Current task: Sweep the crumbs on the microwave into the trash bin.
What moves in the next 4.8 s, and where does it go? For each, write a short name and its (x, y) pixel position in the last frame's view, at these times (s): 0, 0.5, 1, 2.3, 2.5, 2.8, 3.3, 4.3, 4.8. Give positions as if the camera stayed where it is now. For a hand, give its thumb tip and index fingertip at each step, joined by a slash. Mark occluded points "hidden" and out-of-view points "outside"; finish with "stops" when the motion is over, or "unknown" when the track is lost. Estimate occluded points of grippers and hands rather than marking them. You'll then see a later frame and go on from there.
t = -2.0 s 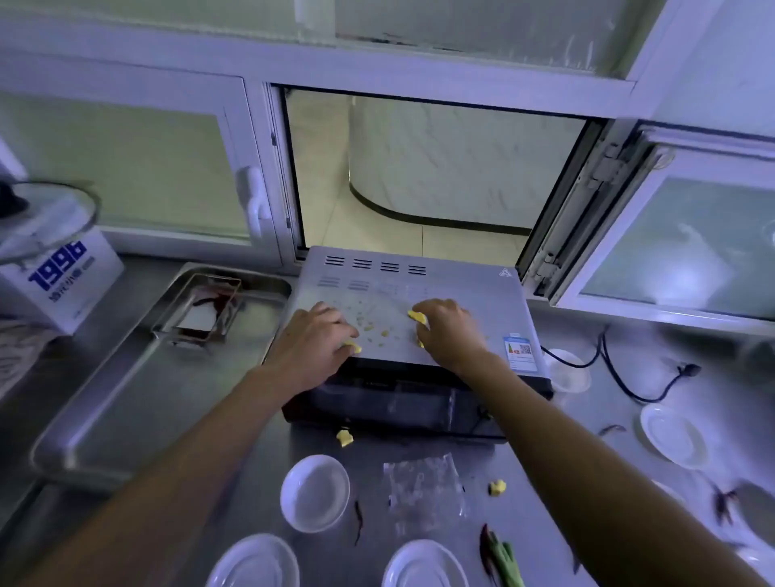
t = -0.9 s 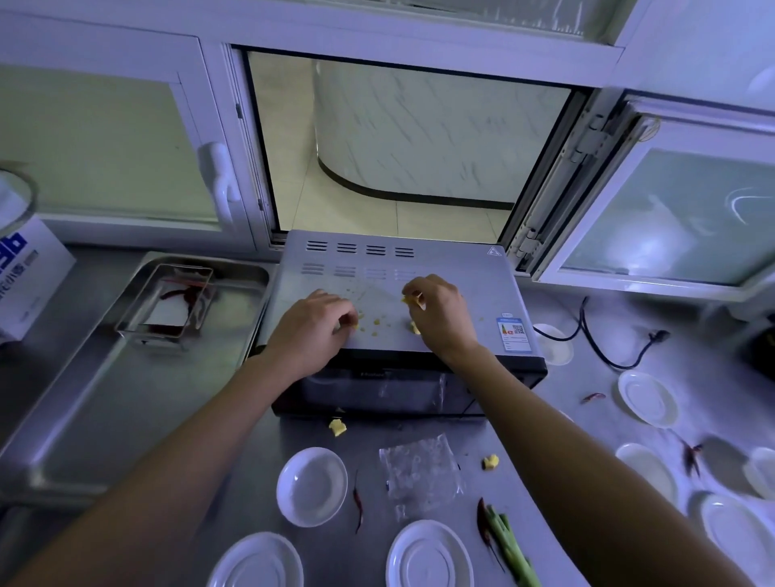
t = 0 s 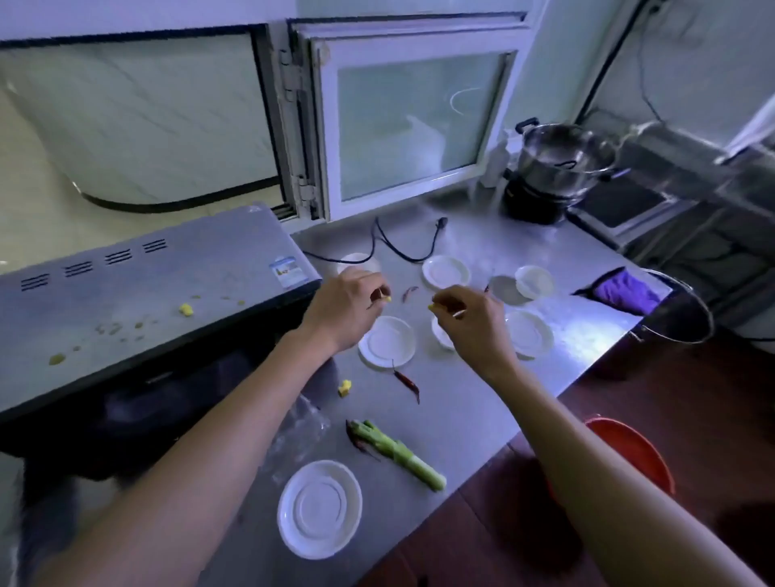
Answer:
small yellow food scrap: (386, 298) (621, 372) (736, 434) (671, 444) (656, 451) (635, 454) hidden hidden hidden
thin yellow food scrap: (432, 309) (666, 408) (773, 479) (686, 475) (669, 476) (645, 473) (627, 469) hidden hidden
left hand: (383, 299)/(383, 294) (619, 373)/(618, 369) (738, 434)/(739, 433) (667, 443)/(672, 444) (653, 450)/(656, 450) (633, 453)/(635, 453) (624, 458)/(625, 458) (682, 442)/(674, 432) (708, 383)/(691, 370)
right hand: (437, 309)/(436, 305) (670, 413)/(672, 407) (773, 481)/(774, 477) (687, 475)/(685, 471) (669, 476)/(668, 473) (645, 474)/(644, 471) (633, 474)/(629, 470) (707, 459)/(695, 449) (740, 412)/(729, 390)

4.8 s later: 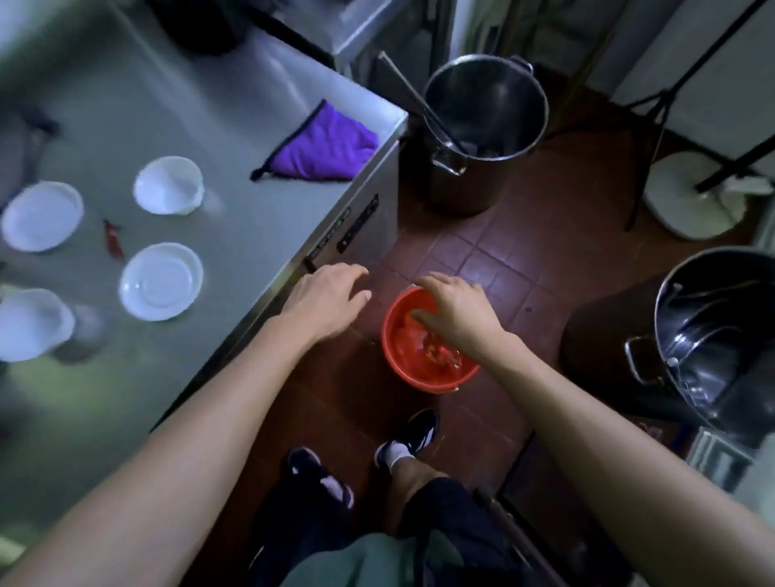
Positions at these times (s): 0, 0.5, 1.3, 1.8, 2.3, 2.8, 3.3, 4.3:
left hand: (369, 290)/(365, 268) (142, 388)/(141, 355) outside outside outside outside outside outside
right hand: (416, 313)/(416, 280) (231, 357)/(221, 314) outside outside outside outside outside outside

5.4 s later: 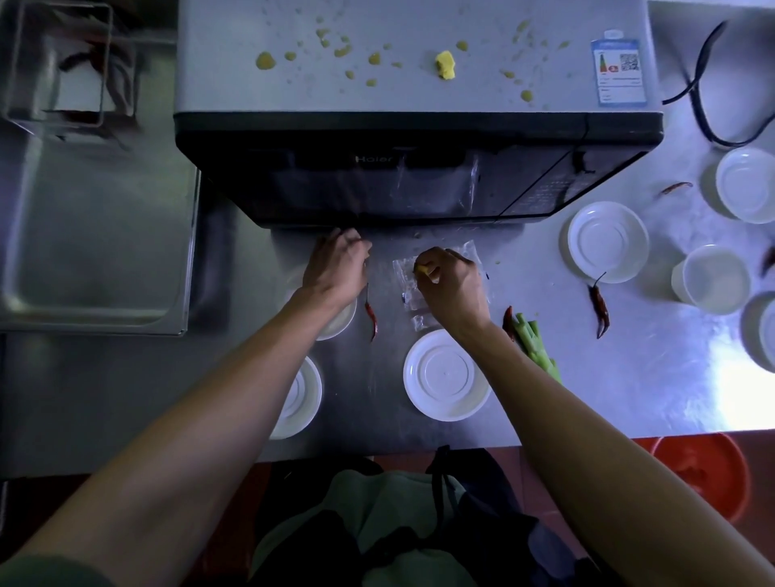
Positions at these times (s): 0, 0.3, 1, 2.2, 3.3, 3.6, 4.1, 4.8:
yellow food chunk: (423, 270) (425, 272) (491, 296) outside outside outside (774, 540) (719, 508)
squarish yellow food scrap: hidden (366, 262) (433, 282) outside outside outside (760, 506) (719, 482)
left hand: (356, 259)/(364, 246) (352, 269)/(364, 259) (425, 284)/(433, 283) outside outside outside (765, 508)/(772, 511) (721, 484)/(726, 484)
right hand: (428, 267)/(421, 263) (431, 271)/(424, 268) (494, 306)/(489, 296) outside outside outside (771, 540)/(769, 534) (717, 509)/(716, 506)

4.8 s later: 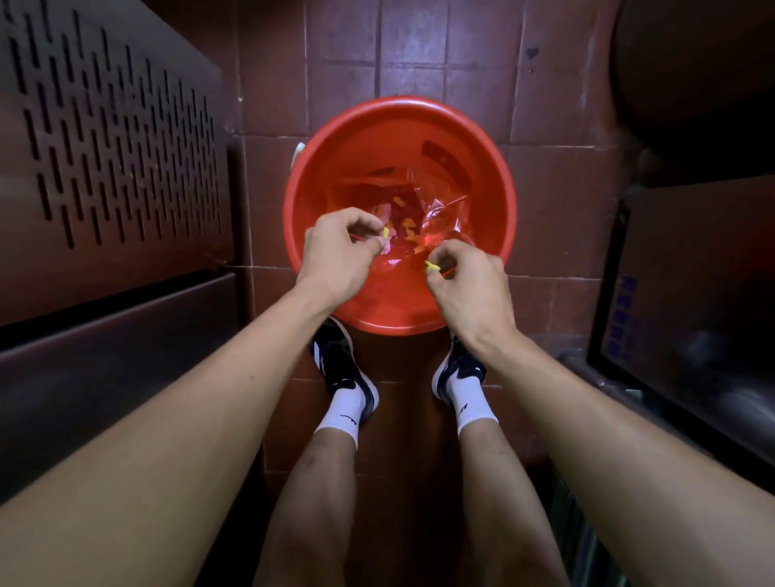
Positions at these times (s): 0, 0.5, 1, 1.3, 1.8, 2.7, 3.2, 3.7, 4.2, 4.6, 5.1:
yellow food chunk: (432, 266) (414, 248) hidden hidden hidden hidden hidden hidden hidden hidden hidden
left hand: (384, 239)/(384, 231) (366, 271)/(370, 259) (353, 293)/(350, 276) (326, 348)/(316, 318) unknown
right hand: (435, 266)/(429, 265) (419, 248)/(417, 246) (429, 269)/(424, 242) (450, 289)/(427, 237) unknown

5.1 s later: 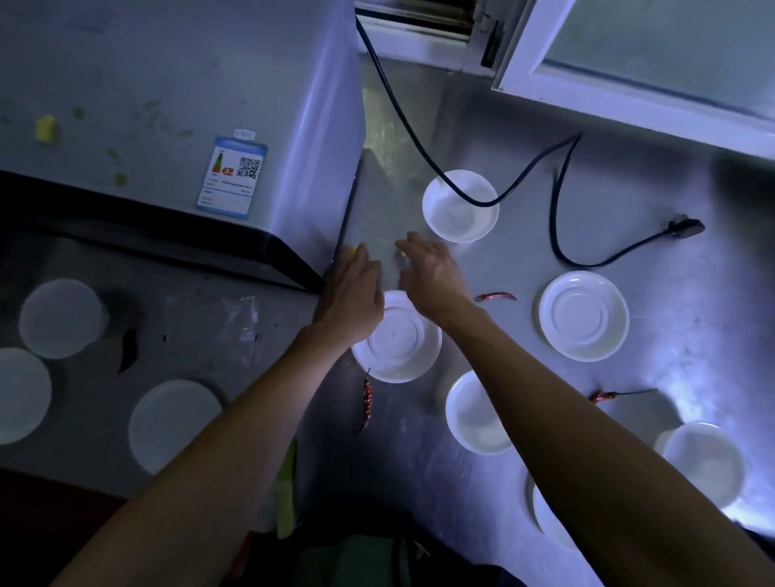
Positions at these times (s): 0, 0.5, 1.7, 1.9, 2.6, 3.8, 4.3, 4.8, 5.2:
yellow scrap with brown peel: (348, 251) hidden (447, 361) (475, 439) outside outside outside outside outside
tiny yellow food flake: (402, 253) (411, 274) (518, 395) (528, 466) outside hidden hidden outside outside
left hand: (375, 285)/(375, 268) (373, 286)/(379, 270) (439, 363)/(454, 371) (466, 435)/(476, 443) outside outside outside outside outside
right hand: (407, 267)/(402, 246) (415, 273)/(405, 266) (513, 389)/(503, 373) (524, 464)/(517, 443) outside outside outside outside outside

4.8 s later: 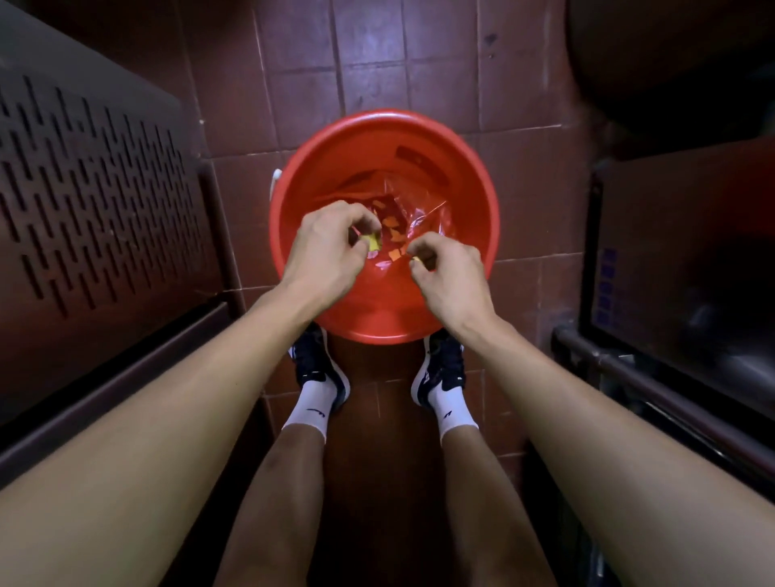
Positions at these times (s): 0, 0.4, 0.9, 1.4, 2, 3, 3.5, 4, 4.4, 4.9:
left hand: (365, 242)/(378, 230) (364, 244)/(379, 230) (363, 248)/(368, 236) (365, 280)/(357, 255) unknown
right hand: (418, 264)/(407, 252) (410, 255)/(402, 244) (409, 262)/(402, 244) (430, 309)/(420, 275) unknown

